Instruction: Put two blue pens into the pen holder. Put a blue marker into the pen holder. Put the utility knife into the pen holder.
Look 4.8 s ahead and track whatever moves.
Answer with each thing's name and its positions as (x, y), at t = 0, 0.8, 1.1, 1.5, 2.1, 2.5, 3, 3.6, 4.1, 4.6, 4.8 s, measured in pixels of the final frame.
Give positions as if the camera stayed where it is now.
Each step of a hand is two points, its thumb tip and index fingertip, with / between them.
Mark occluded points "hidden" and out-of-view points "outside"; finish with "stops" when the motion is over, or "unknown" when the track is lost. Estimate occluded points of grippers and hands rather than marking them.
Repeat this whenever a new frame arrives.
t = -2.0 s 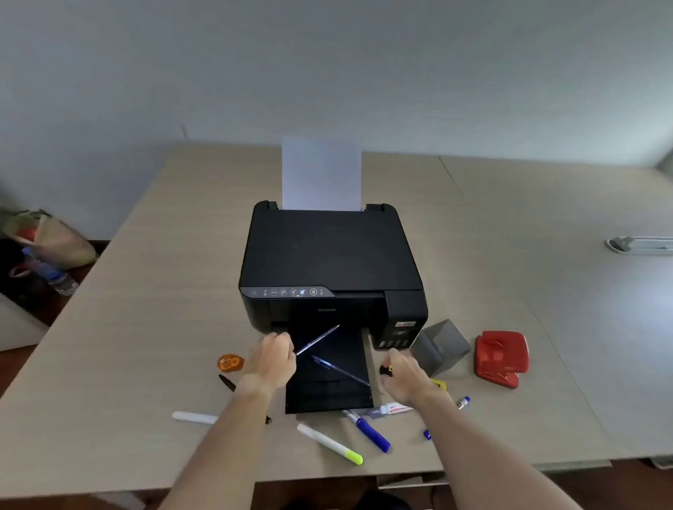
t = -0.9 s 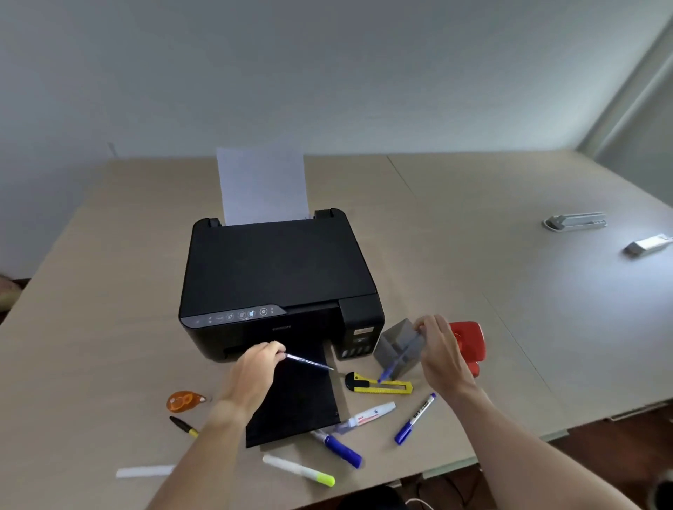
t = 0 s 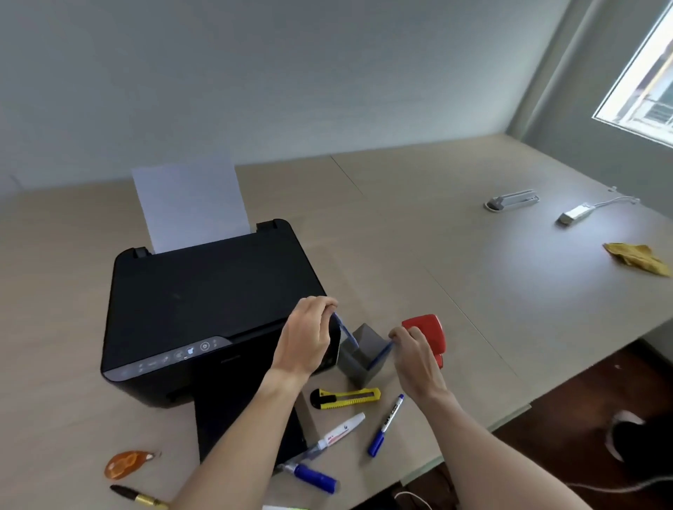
blue and white marker: (386, 425) (386, 425) (408, 415) (438, 359) (370, 339) (355, 342) stops
white marker with purple cap: (335, 434) (335, 434) (339, 432) (342, 440) (356, 387) (345, 325) (350, 334) (352, 344) (352, 344) hidden hidden
yellow utility knife: (345, 397) (345, 397) (345, 397) (345, 397) (345, 397) (345, 397) (345, 397) (344, 419) (379, 353) (376, 338) (373, 348)
thick blue correction pen: (310, 476) (310, 476) (310, 476) (310, 476) (310, 476) (310, 476) (310, 476) (320, 481) (325, 473) (354, 368) (353, 341)
left hand: (328, 306)/(335, 304) (323, 378)/(326, 388) (328, 429)/(316, 427) (324, 434)/(320, 422) (350, 381)/(348, 376) (357, 324)/(351, 325) (357, 329)/(354, 325) (324, 462)/(310, 462) (322, 462)/(320, 450) (353, 375)/(364, 351) (356, 341)/(364, 325)
right hand: (402, 346)/(390, 340) (383, 425)/(389, 433) (403, 422)/(404, 428) (435, 359)/(434, 364) (371, 341)/(374, 338) (380, 324)/(380, 345) (388, 404)/(390, 390) (377, 430)/(375, 424) (398, 334)/(394, 335) (393, 323)/(386, 326) (392, 334)/(382, 336)

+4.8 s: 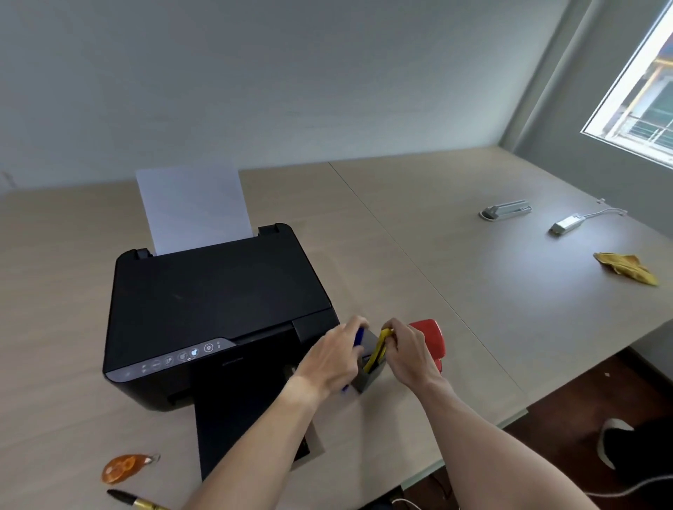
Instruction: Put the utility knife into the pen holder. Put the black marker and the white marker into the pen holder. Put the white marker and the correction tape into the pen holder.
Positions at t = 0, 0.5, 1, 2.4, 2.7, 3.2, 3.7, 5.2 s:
thick blue correction pen: (355, 345) (359, 321) (352, 345) stops
white highlighter with yellow cap: (280, 508) (280, 508) (280, 508) (303, 488) (344, 460) (387, 349) (376, 328) hidden
black and yellow pen: (145, 504) (145, 504) (145, 504) outside outside (332, 374) (350, 304) hidden
left hand: (360, 344)/(368, 328) (366, 322)/(362, 305) (331, 357)/(338, 361) outside outside/(281, 504) (336, 378)/(343, 363) (354, 304)/(359, 293) outside
right hand: (394, 338)/(385, 340) (411, 361)/(405, 363) (393, 414)/(382, 406) (316, 489)/(318, 488) (352, 470)/(355, 469) (385, 358)/(387, 362) (376, 336)/(377, 341) (145, 482)/(126, 467)

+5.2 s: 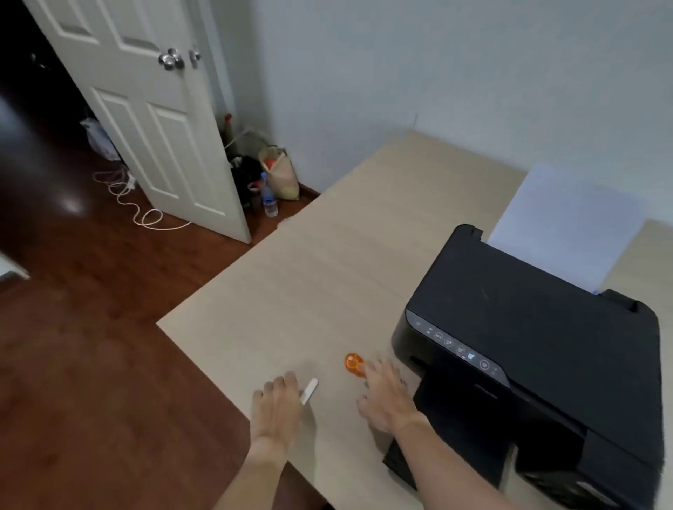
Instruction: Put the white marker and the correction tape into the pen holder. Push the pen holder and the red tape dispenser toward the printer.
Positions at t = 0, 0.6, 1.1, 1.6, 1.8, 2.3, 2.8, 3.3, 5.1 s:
long white marker: (304, 397) (320, 383) (400, 364) (552, 470) outside outside outside outside hidden
orange correction tape: (356, 365) (362, 366) (406, 371) (587, 505) outside outside outside outside hidden
gray mesh pen holder: outside outside outside outside outside outside outside outside (635, 427)
left hand: (302, 395)/(294, 386) (316, 388)/(311, 384) (384, 363)/(382, 368) (492, 450)/(498, 451) (537, 483)/(547, 490) outside outside outside outside
right hand: (367, 397)/(363, 371) (376, 376)/(364, 367) (404, 375)/(409, 372) (569, 492)/(584, 503) outside outside outside outside outside

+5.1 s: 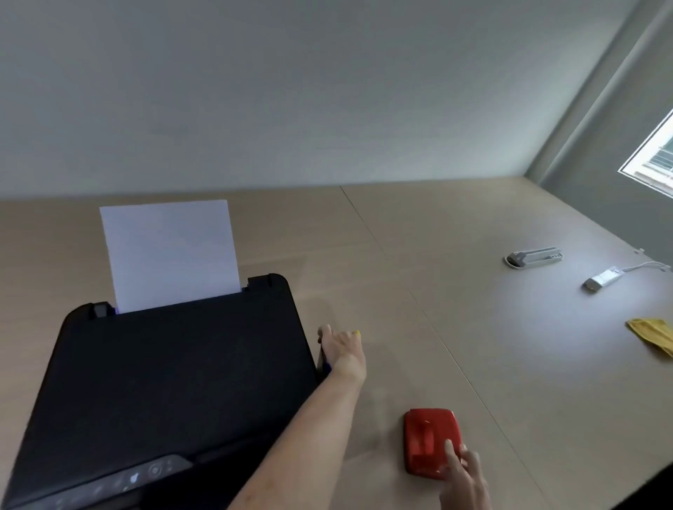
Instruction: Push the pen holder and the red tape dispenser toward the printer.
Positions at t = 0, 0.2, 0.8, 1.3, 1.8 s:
yellow utility knife: (356, 334) (343, 316) (333, 309) (333, 308) (328, 315)
gray mesh pen holder: (327, 360) (316, 337) (310, 325) (313, 332) (317, 341)
red hole punch: (432, 442) (425, 439) (371, 362) (356, 339) (363, 347)
left hand: (349, 359)/(346, 346) (335, 346)/(331, 329) (330, 336)/(320, 320) (329, 329)/(321, 319) (346, 361)/(326, 331)
right hand: (449, 486)/(443, 456) (435, 484)/(437, 454) (376, 379)/(374, 371) (359, 369)/(348, 332) outside/(406, 501)

